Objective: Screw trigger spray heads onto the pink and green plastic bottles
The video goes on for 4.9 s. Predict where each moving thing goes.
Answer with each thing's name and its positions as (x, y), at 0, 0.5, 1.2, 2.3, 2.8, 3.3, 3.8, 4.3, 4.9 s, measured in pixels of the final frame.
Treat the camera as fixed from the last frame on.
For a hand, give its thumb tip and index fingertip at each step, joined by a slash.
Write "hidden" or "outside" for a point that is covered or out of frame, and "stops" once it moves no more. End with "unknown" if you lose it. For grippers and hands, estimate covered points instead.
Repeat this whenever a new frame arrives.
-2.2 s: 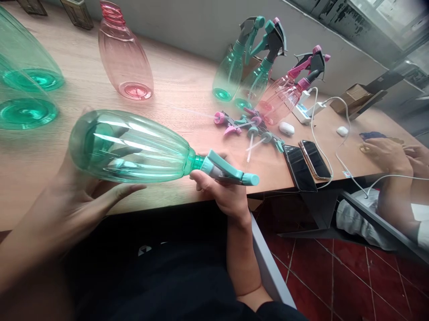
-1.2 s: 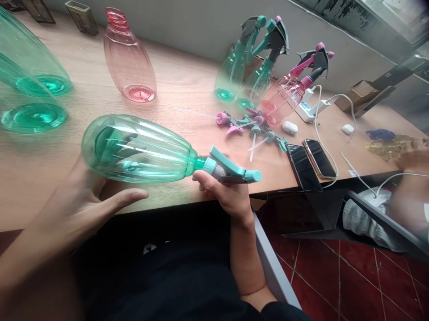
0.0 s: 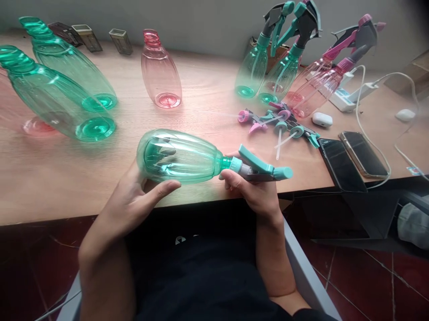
green plastic bottle: (181, 157) (184, 152) (190, 156) (188, 159) (187, 159) (188, 158) stops
left hand: (182, 181)/(175, 150) (181, 181)/(167, 142) (185, 189)/(170, 141) (180, 188)/(171, 145) (178, 182)/(172, 146) (182, 188)/(171, 145) (180, 183)/(172, 145) (186, 190)/(169, 139) (177, 178)/(177, 149)
right hand: (221, 174)/(227, 161) (222, 174)/(229, 164) (223, 173)/(231, 165) (221, 177)/(230, 170) (220, 177)/(228, 170) (221, 175)/(230, 168) (222, 176)/(229, 169) (223, 173)/(232, 165) (223, 173)/(231, 160)

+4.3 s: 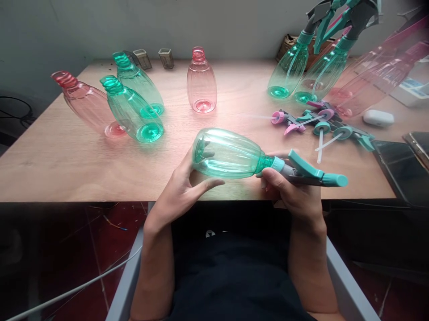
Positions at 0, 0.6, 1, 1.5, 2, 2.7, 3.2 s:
green plastic bottle: (229, 153) (228, 154) (226, 152) (227, 148) (232, 150) (223, 145) (220, 142)
teal and grey trigger spray head: (307, 171) (306, 172) (306, 167) (311, 162) (313, 154) (318, 141) (303, 136)
left hand: (225, 184)/(211, 137) (219, 172)/(217, 147) (215, 174)/(211, 141) (212, 170)/(210, 146) (214, 172)/(203, 141) (202, 178)/(184, 139) (197, 169)/(179, 133)
right hand: (260, 170)/(269, 163) (260, 170)/(269, 159) (261, 170)/(267, 164) (265, 166)/(270, 160) (273, 159)/(274, 166) (272, 148)/(270, 158) (270, 141)/(266, 163)

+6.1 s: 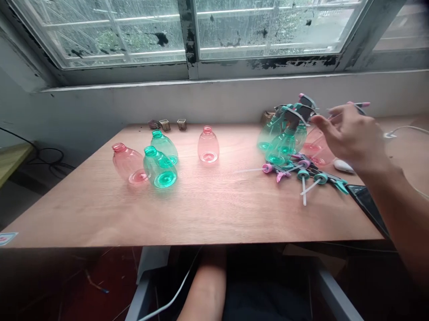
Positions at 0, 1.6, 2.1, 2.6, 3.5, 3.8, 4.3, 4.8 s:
green plastic bottle: (160, 168) (160, 168) (160, 168) (160, 168) (160, 170) (174, 181) (213, 201) (216, 201)

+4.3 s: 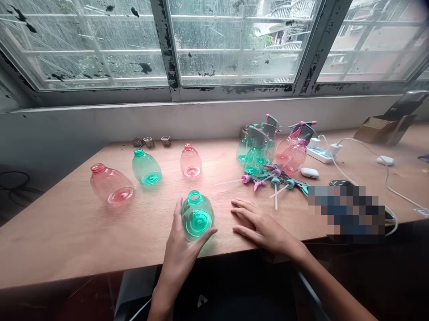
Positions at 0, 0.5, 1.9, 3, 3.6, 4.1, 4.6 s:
green plastic bottle: (197, 216) (200, 215) (210, 223) (192, 209) (198, 211) (205, 214) (205, 215)
teal and grey trigger spray head: (299, 186) (299, 186) (293, 208) hidden hidden (305, 205) (282, 207)
left hand: (213, 224)/(182, 197) (213, 225)/(184, 199) (219, 238)/(192, 200) (190, 220)/(173, 202) (198, 226)/(172, 200) (199, 236)/(182, 200) (199, 239)/(180, 201)
right hand: (235, 229)/(230, 213) (251, 201)/(254, 186) (282, 200)/(286, 191) unknown

